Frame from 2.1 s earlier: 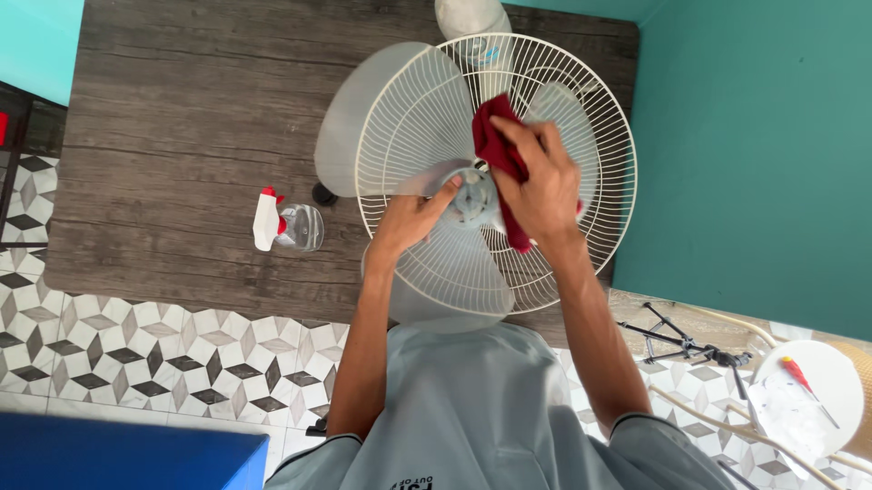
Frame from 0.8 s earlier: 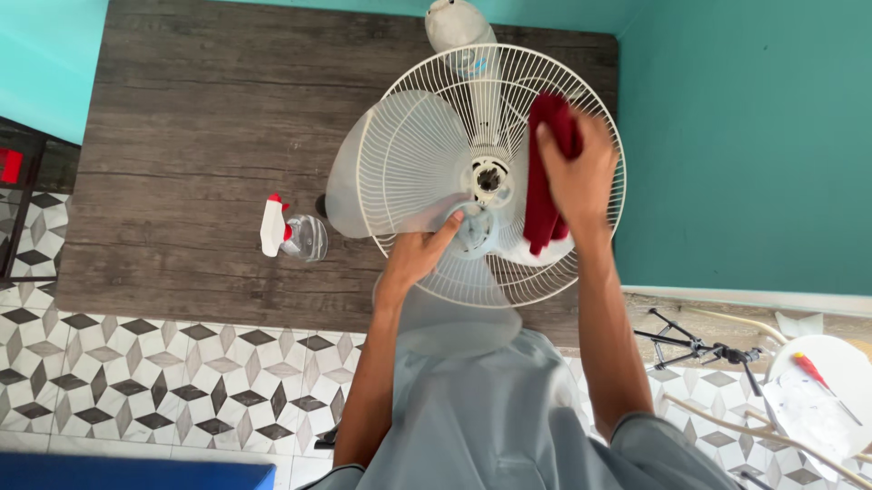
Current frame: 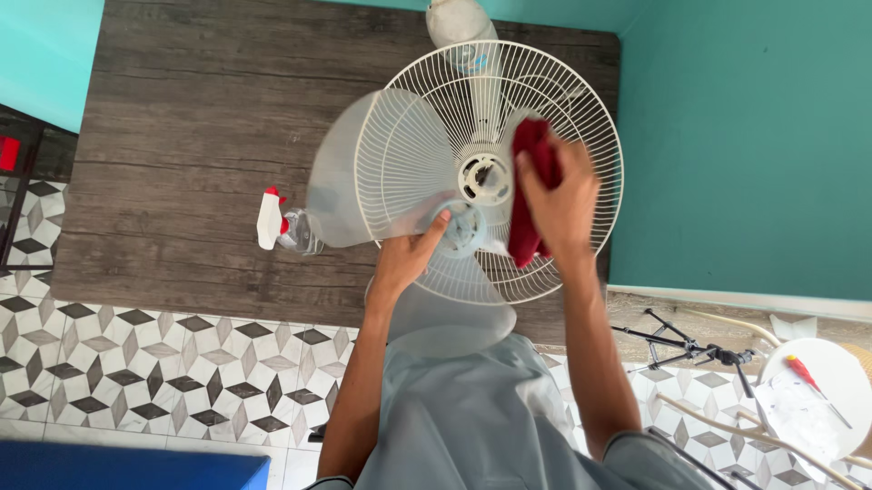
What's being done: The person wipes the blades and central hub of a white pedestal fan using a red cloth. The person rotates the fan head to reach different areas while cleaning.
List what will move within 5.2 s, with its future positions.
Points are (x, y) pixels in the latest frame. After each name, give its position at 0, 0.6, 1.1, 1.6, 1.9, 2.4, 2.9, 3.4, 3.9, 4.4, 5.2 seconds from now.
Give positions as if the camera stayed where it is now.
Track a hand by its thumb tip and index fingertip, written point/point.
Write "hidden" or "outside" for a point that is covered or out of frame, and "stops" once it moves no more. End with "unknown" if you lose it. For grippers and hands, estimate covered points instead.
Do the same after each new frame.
translucent three-blade fan propeller: (459, 229) (430, 189) (406, 180) (418, 175) (417, 174) (404, 181) (404, 169) (437, 175) (444, 175) stops
red cloth: (529, 188) (483, 158) (497, 196) (503, 179) (557, 172) (544, 170) (517, 191) (496, 195) (478, 191) (459, 187) (484, 176)
left hand: (447, 211)/(451, 192) (414, 168)/(421, 155) (389, 164)/(400, 152) (396, 164)/(418, 179) (393, 166)/(418, 183) (379, 174)/(408, 196) (381, 166)/(408, 186) (418, 157)/(428, 146) (425, 156)/(437, 150) (430, 160)/(438, 174) (425, 163)/(433, 144)
right hand: (527, 157)/(541, 140) (468, 152)/(480, 118) (486, 204)/(499, 173) (484, 183)/(516, 168) (548, 152)/(595, 155) (549, 145)/(579, 146) (526, 168)/(536, 167) (475, 196)/(492, 168) (472, 196)/(475, 170) (453, 207)/(449, 167) (476, 191)/(473, 161)

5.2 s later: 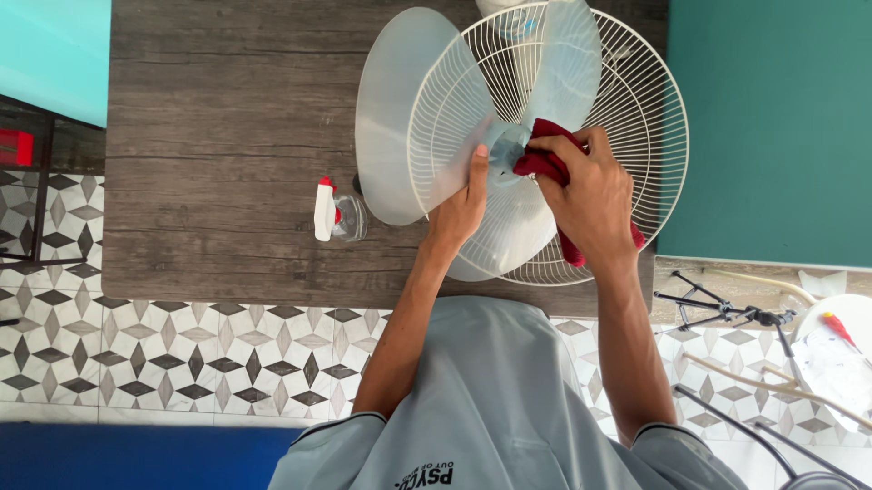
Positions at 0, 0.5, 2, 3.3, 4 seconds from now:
translucent three-blade fan propeller: (505, 152) (508, 154) (514, 161) (581, 94) (541, 120)
red cloth: (548, 158) (527, 183) (528, 212) (660, 243) (653, 224)
left hand: (483, 147)/(487, 124) (487, 150)/(491, 135) (484, 156)/(488, 153) (546, 115)/(612, 91) (524, 124)/(475, 73)
right hand: (538, 174)/(536, 142) (524, 193)/(520, 148) (515, 195)/(541, 178) (733, 190)/(687, 172) (676, 183)/(658, 167)

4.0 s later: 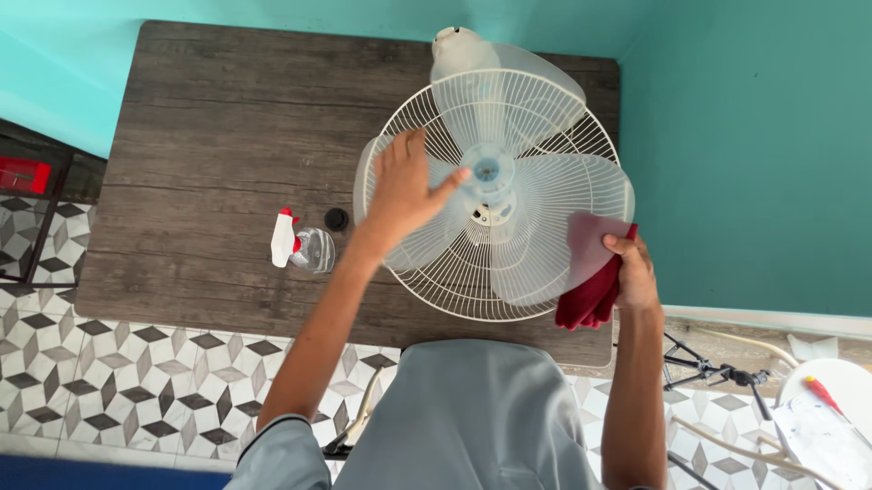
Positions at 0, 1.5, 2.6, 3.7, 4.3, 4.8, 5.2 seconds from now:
translucent three-blade fan propeller: (486, 173) (485, 180) (487, 180) (457, 177) (444, 154) (435, 159) (434, 158)
red cloth: (594, 275) (502, 188) (495, 205) (478, 205) (454, 212) (443, 181) (451, 187)
left hand: (466, 175)/(425, 128) (466, 180)/(461, 156) (465, 174)/(464, 155) (432, 173)/(435, 154) (417, 162)/(417, 149) (409, 158)/(414, 143) (410, 154)/(415, 140)
right hand: (611, 238)/(600, 223) (493, 195)/(500, 173) (487, 216)/(492, 193) (466, 205)/(478, 180) (450, 189)/(454, 179) (436, 180)/(444, 160) (444, 180)/(453, 164)

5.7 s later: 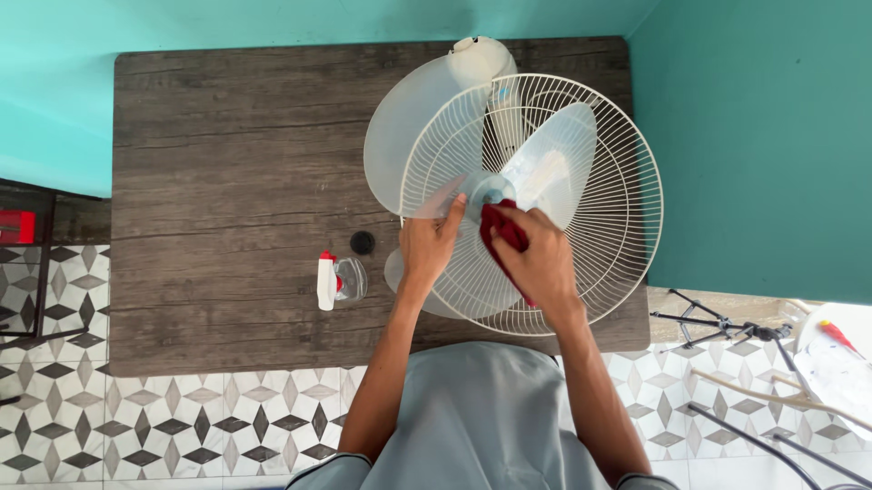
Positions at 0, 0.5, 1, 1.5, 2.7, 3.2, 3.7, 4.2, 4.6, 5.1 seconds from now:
translucent three-blade fan propeller: (488, 196) (483, 197) (485, 201) (486, 204) (500, 219) (495, 238) (491, 253) (506, 256) (521, 247) (531, 225)
red cloth: (504, 233) (506, 238) (500, 248) (508, 223) (518, 253) (514, 276) (511, 293) (528, 296) (532, 279) (545, 250)
left hand: (463, 195)/(461, 180) (459, 197)/(457, 180) (462, 203)/(459, 184) (469, 207)/(465, 191) (475, 220)/(471, 200) (471, 242)/(467, 217) (465, 256)/(462, 231) (480, 257)/(477, 233) (498, 246)/(495, 225) (508, 224)/(504, 203)
right hand: (495, 231)/(500, 208) (498, 241)/(504, 216) (489, 251)/(494, 224) (501, 216)/(509, 192) (507, 259)/(512, 233) (505, 285)/(508, 258) (503, 306)/(507, 277) (520, 303)/(526, 276) (525, 288)/(529, 260) (537, 262)/(539, 231)

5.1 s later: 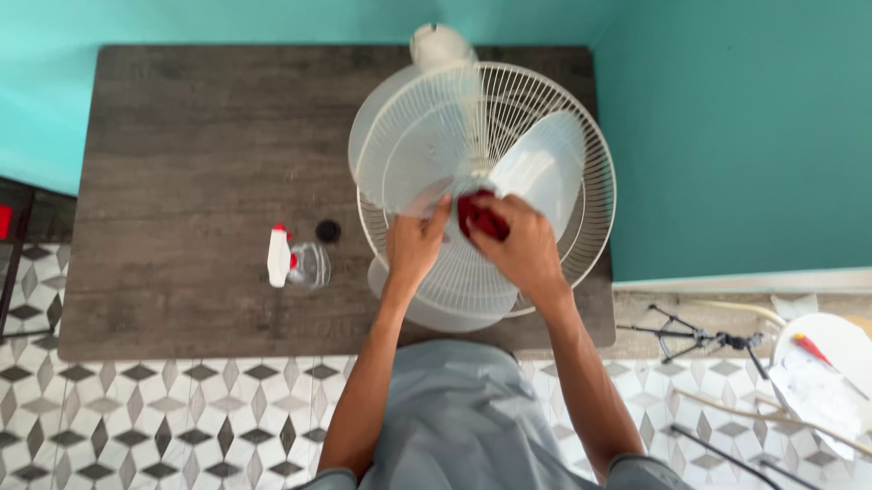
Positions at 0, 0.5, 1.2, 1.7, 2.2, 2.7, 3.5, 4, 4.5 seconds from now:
translucent three-blade fan propeller: (473, 199) (478, 183) (479, 182) (473, 187) (457, 210) (438, 197) (435, 162) (416, 149) (431, 150)
red cloth: (482, 218) (485, 198) (501, 209) (482, 211) (471, 235) (450, 227) (463, 227) (429, 221) (455, 203)
left hand: (450, 195)/(449, 179) (456, 181)/(455, 169) (454, 180)/(453, 168) (449, 182)/(447, 172) (434, 212)/(432, 198) (413, 206)/(412, 187) (404, 181)/(404, 165) (393, 174)/(388, 159) (413, 179)/(405, 167)
right hand: (474, 229)/(477, 200) (478, 209)/(478, 180) (490, 213)/(490, 194) (470, 219)/(472, 196) (461, 241)/(463, 220) (444, 239)/(445, 213) (456, 230)/(458, 203) (421, 240)/(423, 206) (442, 212)/(456, 184)

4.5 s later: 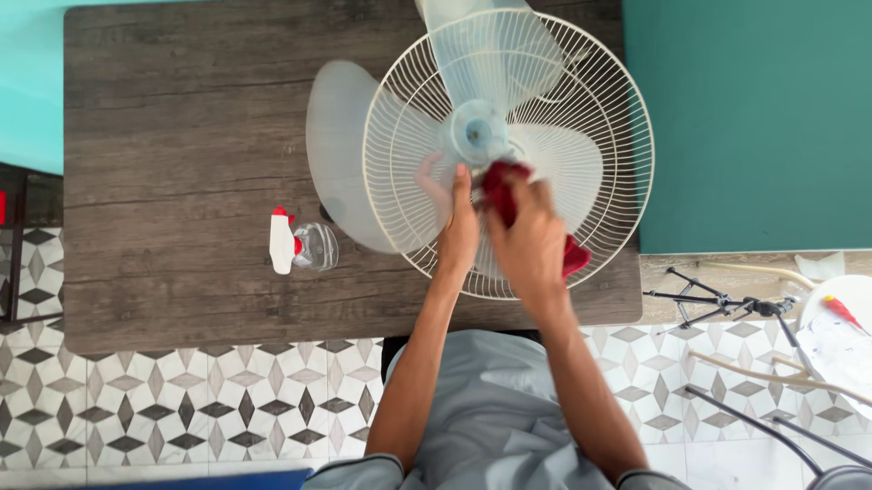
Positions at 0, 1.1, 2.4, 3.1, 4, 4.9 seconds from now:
translucent three-blade fan propeller: (476, 133) (451, 143) (418, 140) (410, 135) (434, 139) (435, 144)
red cloth: (508, 197) (520, 197) (489, 241) (554, 213) (574, 239) (566, 236)
left hand: (457, 171)/(443, 154) (443, 186)/(432, 168) (412, 184)/(395, 164) (399, 182)/(425, 157) (406, 174)/(417, 143) (404, 174)/(403, 138)
right hand: (493, 209)/(508, 175) (533, 165)/(539, 119) (486, 231)/(493, 194) (565, 185)/(568, 181) (576, 211)/(570, 207) (556, 213)/(557, 204)

